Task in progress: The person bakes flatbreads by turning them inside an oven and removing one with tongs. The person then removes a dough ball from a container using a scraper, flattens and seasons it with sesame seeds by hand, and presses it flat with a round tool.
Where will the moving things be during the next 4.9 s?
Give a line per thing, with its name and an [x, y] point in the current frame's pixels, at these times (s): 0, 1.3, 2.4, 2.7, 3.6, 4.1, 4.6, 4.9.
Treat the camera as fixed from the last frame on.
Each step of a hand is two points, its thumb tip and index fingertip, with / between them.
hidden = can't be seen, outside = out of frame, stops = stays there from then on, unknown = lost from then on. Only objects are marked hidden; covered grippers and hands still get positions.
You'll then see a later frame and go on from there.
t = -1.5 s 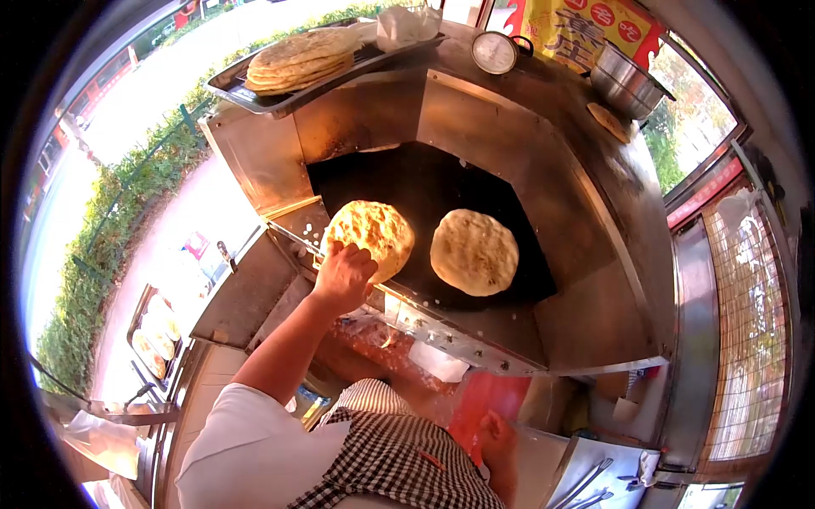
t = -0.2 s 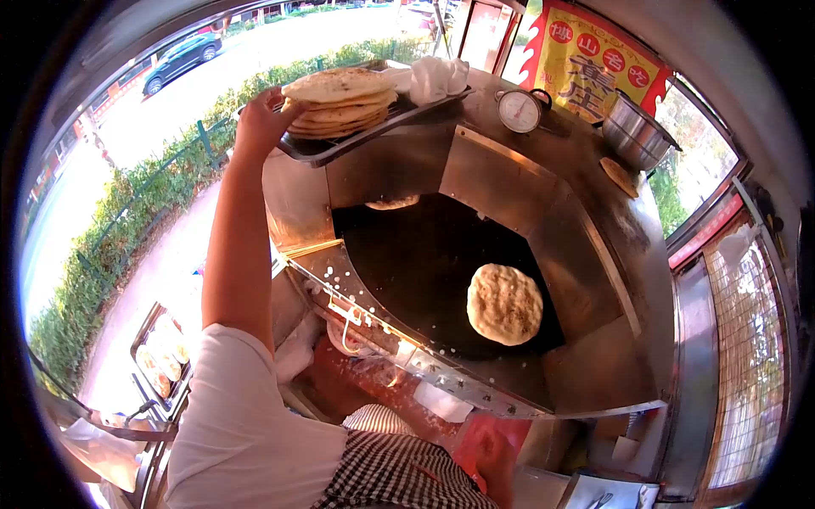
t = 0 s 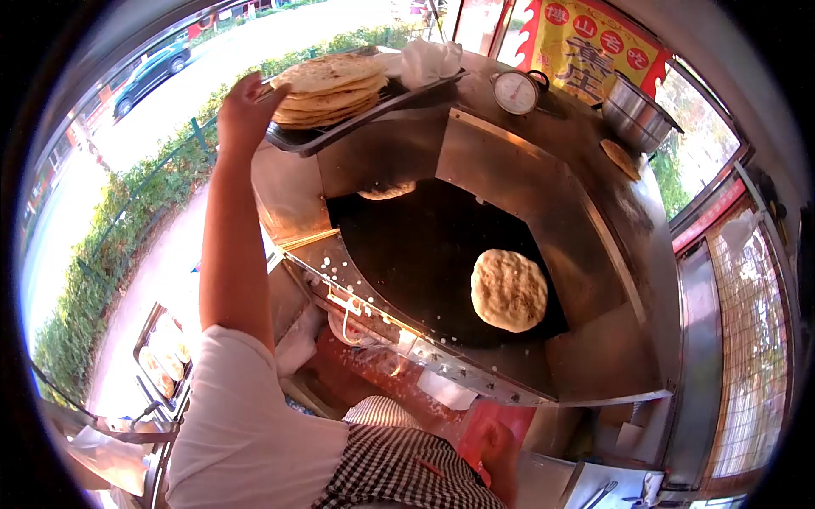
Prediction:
brown-speckled flatbread: [387, 191] [387, 191] [387, 191] [387, 191] [382, 215] [379, 217] [491, 283] [494, 286]
right hand: [484, 432]/[485, 425] [504, 479]/[505, 471] [515, 490]/[518, 483] [519, 488]/[522, 480] [511, 463]/[513, 458] [495, 474]/[497, 470] [501, 461]/[504, 460] [501, 466]/[505, 462]

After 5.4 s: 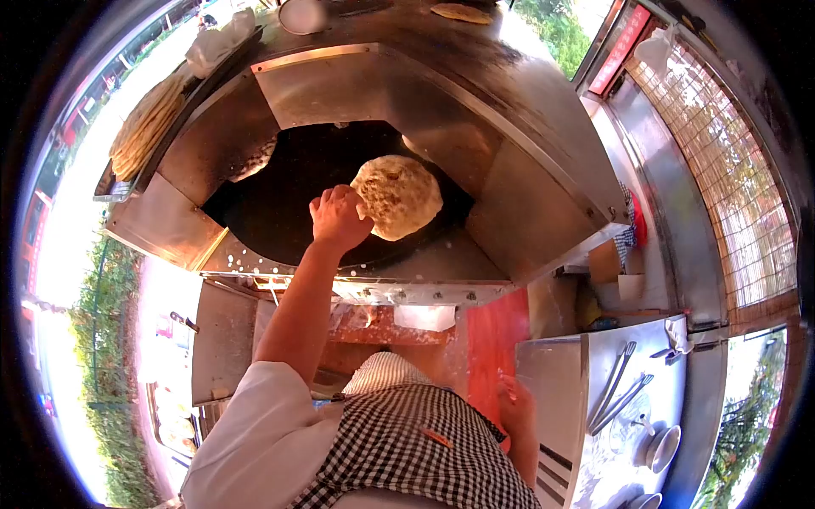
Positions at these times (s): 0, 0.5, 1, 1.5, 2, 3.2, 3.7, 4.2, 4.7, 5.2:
brown-speckled flatbread: [396, 197] [417, 191] [431, 178] stops
left hand: [366, 220]/[360, 205] [396, 213]/[387, 201] [389, 216]/[386, 203] [361, 218]/[358, 212] [331, 266]/[329, 257] [354, 408]/[355, 402] [314, 437]/[314, 429] [355, 444]/[353, 433] [357, 473]/[351, 470] [359, 463]/[353, 463]
right hand: [502, 389]/[500, 380] [506, 380]/[509, 374] [499, 374]/[500, 369] [496, 374]/[497, 372] [500, 370]/[502, 362] [485, 437]/[487, 430] [440, 449]/[446, 438] [507, 472]/[511, 460] [539, 487]/[542, 477] [538, 486]/[542, 474]

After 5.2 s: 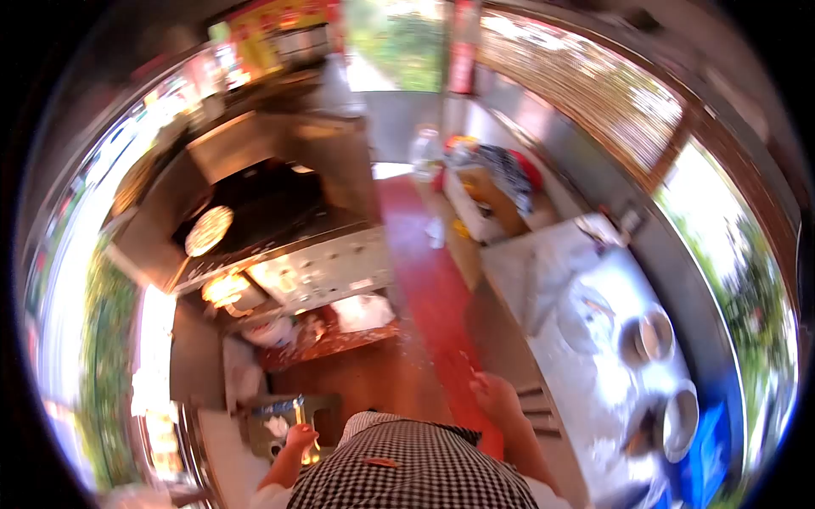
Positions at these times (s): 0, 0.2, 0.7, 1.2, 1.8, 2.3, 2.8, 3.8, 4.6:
metal tongs: [550, 295] [550, 295] [550, 295] [550, 295] [550, 295] [553, 280] [451, 198] [198, 248] [216, 239]
left hand: [317, 436]/[312, 437] [312, 425]/[307, 427] [307, 387]/[300, 391] [299, 396]/[295, 392] [309, 415]/[304, 416] [334, 455]/[330, 459] [285, 401]/[283, 402] [280, 455]/[283, 457] [290, 447]/[293, 449]
right hand: [473, 385]/[476, 376] [465, 384]/[469, 375] [460, 404]/[468, 397] [466, 398]/[476, 392] [525, 320]/[553, 310] [535, 307]/[550, 306] [427, 259]/[440, 241] [208, 258]/[209, 263] [230, 253]/[229, 256]

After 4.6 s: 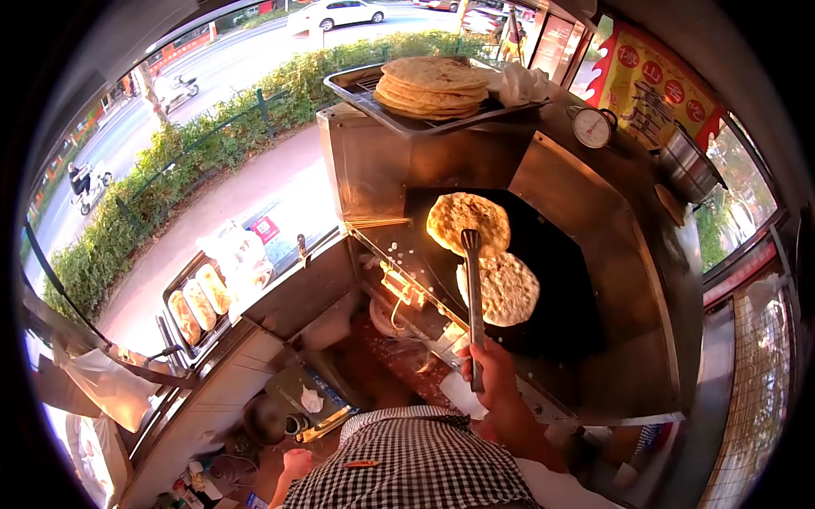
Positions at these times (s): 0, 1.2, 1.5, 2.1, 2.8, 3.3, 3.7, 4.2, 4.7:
pale dimpled flatbread: [467, 224] [436, 68] [438, 71] [438, 71] [438, 71] [438, 71] hidden hidden hidden
metal tongs: [474, 305] [514, 100] [539, 93] [529, 171] [535, 332] [561, 352] [685, 441] outside outside
left hand: [311, 452]/[311, 453] [303, 456]/[304, 456] [305, 450]/[306, 450] [304, 436]/[304, 435] [284, 435]/[281, 440] [294, 443]/[294, 447] [334, 437]/[332, 440] [364, 438]/[362, 439] [354, 430]/[353, 429]
right hand: [473, 344]/[466, 334] [560, 156]/[559, 123] [582, 157]/[583, 113] [544, 271]/[558, 250] [519, 391]/[514, 375] [537, 425]/[543, 396] [628, 480]/[647, 469] outside outside

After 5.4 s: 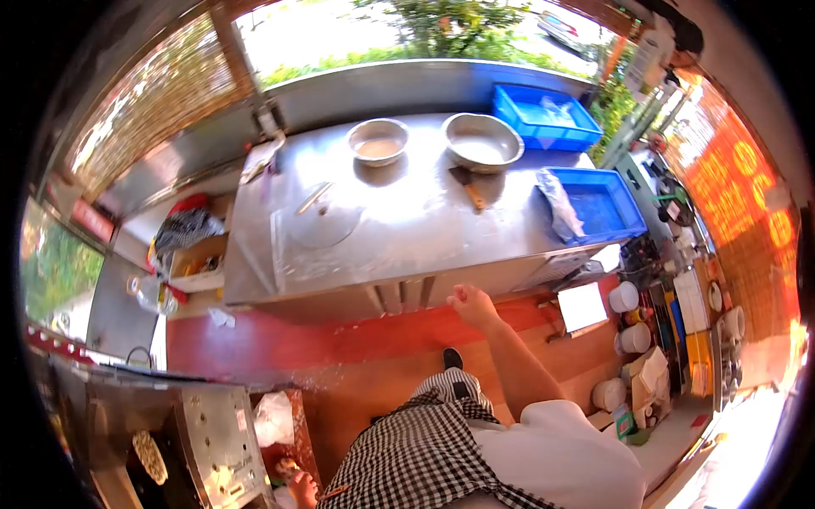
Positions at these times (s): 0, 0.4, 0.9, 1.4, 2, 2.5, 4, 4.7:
clear plastic sheet: [559, 205] [559, 205] [557, 199] [580, 192] [603, 186] stops
wooden-handled scraper: [467, 186] [467, 186] [467, 186] [467, 186] [467, 186] [470, 190] [504, 147] [596, 188]
left hand: [307, 469]/[307, 466] [377, 375]/[372, 370] [407, 266]/[402, 260] [476, 205]/[473, 197] [520, 203]/[514, 197] [491, 190]/[476, 186] [514, 145]/[517, 149] [559, 200]/[550, 201]
right hand: [448, 299]/[456, 288] [544, 242]/[547, 236] [569, 213]/[573, 212] [608, 180]/[607, 183] [635, 192]/[639, 193] [586, 186]/[584, 184] [576, 178]/[575, 177] [613, 188]/[608, 190]

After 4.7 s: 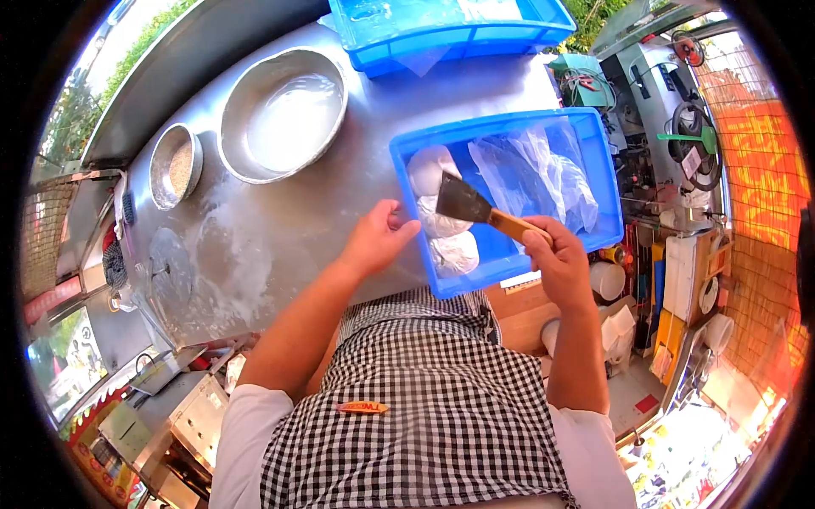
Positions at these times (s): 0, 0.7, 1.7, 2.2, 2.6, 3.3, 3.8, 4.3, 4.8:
blue plastic dough tub: [507, 197] [511, 193] [509, 180] [493, 184] stops
wooden-handled scraper: [490, 214] [456, 247] [455, 254] [495, 213] [496, 221] [459, 213] [453, 215] [452, 218] [447, 220]
left hand: [412, 222]/[403, 211] [422, 207]/[416, 214] [414, 194]/[407, 188] [442, 257]/[447, 234] [462, 280]/[453, 237] [484, 274]/[449, 228] stops
right hand: [527, 233]/[519, 223] [462, 251]/[465, 245] [458, 259]/[455, 251] [503, 223]/[502, 211] [508, 229]/[507, 213] [467, 219]/[464, 209] [458, 223]/[453, 208] [463, 223]/[457, 214] [456, 224]/[451, 215]

